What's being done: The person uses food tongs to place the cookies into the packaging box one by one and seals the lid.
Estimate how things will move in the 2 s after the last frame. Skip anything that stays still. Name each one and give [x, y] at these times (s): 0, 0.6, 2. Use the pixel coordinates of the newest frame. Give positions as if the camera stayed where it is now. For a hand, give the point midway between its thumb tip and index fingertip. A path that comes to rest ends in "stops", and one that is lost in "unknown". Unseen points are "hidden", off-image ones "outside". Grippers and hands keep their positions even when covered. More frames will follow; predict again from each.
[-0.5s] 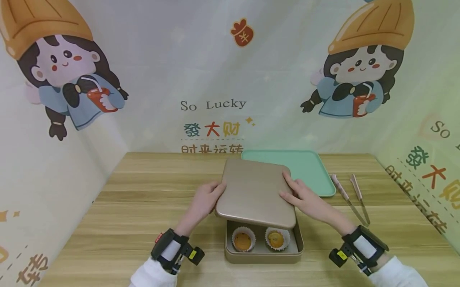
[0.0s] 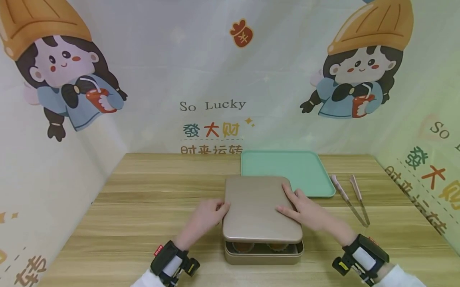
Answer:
square gold metal lid: [261, 209] [263, 218] [262, 220]
left hand: [222, 203] [223, 212] [224, 215]
right hand: [273, 192] [272, 201] [271, 204]

